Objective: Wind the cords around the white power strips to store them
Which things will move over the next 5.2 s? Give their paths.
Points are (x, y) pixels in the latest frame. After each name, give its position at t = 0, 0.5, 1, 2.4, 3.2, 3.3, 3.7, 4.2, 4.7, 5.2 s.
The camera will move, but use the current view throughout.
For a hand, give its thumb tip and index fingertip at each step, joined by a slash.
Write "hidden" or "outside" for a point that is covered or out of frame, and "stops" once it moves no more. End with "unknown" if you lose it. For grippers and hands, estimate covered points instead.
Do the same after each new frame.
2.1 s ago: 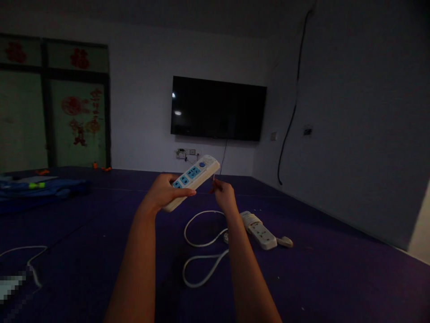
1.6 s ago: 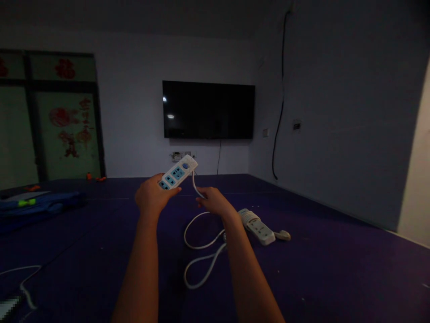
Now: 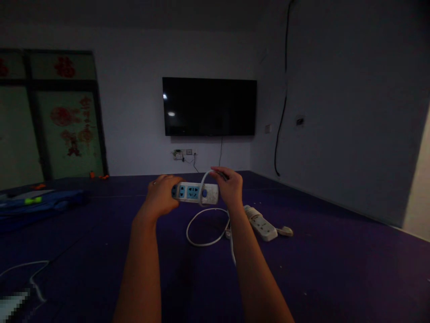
white power strip with blue sockets and cord: (190, 192) (195, 194) (193, 178) (157, 166) (181, 188) (185, 191) (186, 198) (177, 206) (192, 219) (189, 213)
left hand: (174, 199)/(185, 184) (181, 207)/(189, 189) (190, 195)/(185, 175) (163, 177)/(148, 167) (170, 198)/(175, 183) (172, 200)/(180, 185) (170, 204)/(180, 190) (159, 225)/(168, 206) (174, 233)/(189, 212) (176, 228)/(185, 212)

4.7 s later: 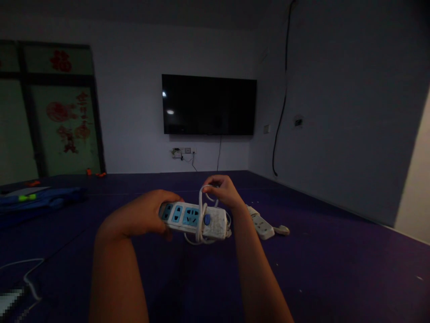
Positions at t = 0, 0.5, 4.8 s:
white power strip with blue sockets and cord: (188, 218) (186, 212) (201, 182)
left hand: (170, 232)/(185, 211) (172, 228)/(181, 212) (206, 193)/(194, 183)
right hand: (198, 190)/(203, 191) (194, 182)/(200, 185) (219, 174)/(214, 172)

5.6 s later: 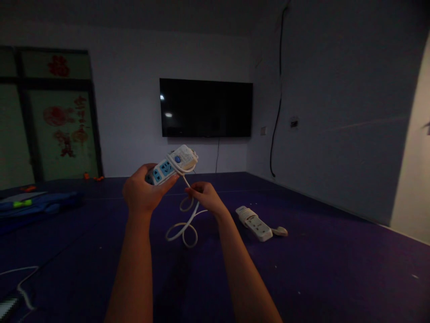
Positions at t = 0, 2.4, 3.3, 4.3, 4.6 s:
white power strip with blue sockets and cord: (167, 170) (198, 175) (167, 173) (187, 185) (187, 187)
left hand: (174, 175)/(157, 167) (206, 187)/(194, 163) (178, 178)/(163, 169) (198, 193)/(188, 180) (197, 194)/(187, 183)
right hand: (184, 190)/(188, 197) (199, 175)/(196, 174) (186, 189)/(185, 196) (197, 183)/(195, 178) (194, 187)/(194, 178)

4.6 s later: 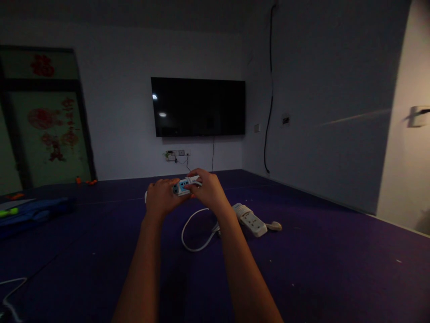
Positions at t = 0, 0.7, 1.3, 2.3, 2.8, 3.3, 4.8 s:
white power strip with blue sockets and cord: (180, 188) (154, 183) (178, 191) (189, 198) (190, 196) (186, 185) (161, 171)
left hand: (191, 193)/(180, 183) (167, 186)/(151, 183) (187, 203)/(176, 188) (195, 215)/(186, 191) (199, 216)/(189, 190) (195, 201)/(183, 176) (175, 174)/(151, 166)
right hand: (187, 187)/(187, 178) (186, 195)/(184, 198) (206, 167)/(201, 166) (199, 174)/(196, 173) (196, 175)/(193, 175) (201, 174)/(195, 176) (181, 188)/(181, 196)

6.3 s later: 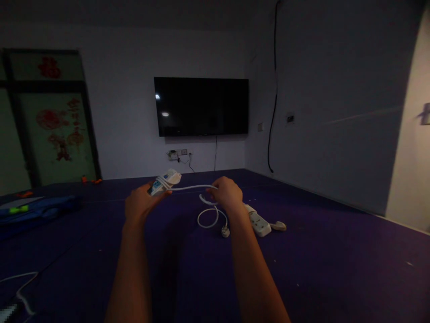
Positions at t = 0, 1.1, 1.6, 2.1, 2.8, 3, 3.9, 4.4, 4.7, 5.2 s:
white power strip with blue sockets and cord: (160, 185) (222, 239) (209, 207) (185, 175) (152, 168) (155, 170) (164, 167) (181, 176) (182, 178) (185, 178)
left hand: (169, 191)/(158, 187) (226, 269)/(217, 244) (210, 231)/(211, 200) (190, 189)/(180, 168) (166, 171)/(147, 170) (167, 173)/(147, 170) (173, 170)/(160, 167) (193, 184)/(169, 169) (191, 184)/(171, 172) (192, 185)/(177, 175)
right hand: (208, 190)/(210, 196) (206, 181)/(207, 188) (204, 199)/(199, 197) (194, 186)/(197, 197) (185, 188)/(187, 194) (184, 184)/(184, 192) (183, 175)/(189, 191) (193, 177)/(193, 190) (191, 181)/(195, 194) (192, 187)/(190, 190)

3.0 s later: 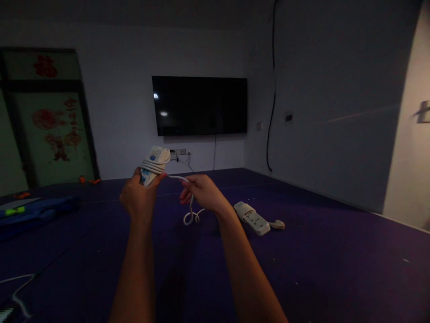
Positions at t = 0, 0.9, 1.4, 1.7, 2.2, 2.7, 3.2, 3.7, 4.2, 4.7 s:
white power strip with blue sockets and cord: (152, 170) (161, 167) (178, 176) (179, 177) (182, 177) (159, 174) (203, 195) (223, 208) (222, 211) (222, 225)
left hand: (165, 172)/(144, 169) (171, 169)/(158, 167) (191, 184)/(167, 168) (189, 183)/(169, 172) (190, 185)/(175, 175) (168, 177)/(161, 178) (209, 210)/(202, 194) (229, 229)/(221, 209) (226, 233)/(218, 215) (221, 245)/(215, 231)
right hand: (182, 184)/(181, 192) (180, 175)/(187, 191) (191, 176)/(191, 189) (189, 180)/(193, 194) (190, 187)/(188, 190) (204, 186)/(205, 193) (234, 160)/(228, 165) (225, 169)/(224, 177) (214, 170)/(211, 175) (216, 168)/(211, 173)

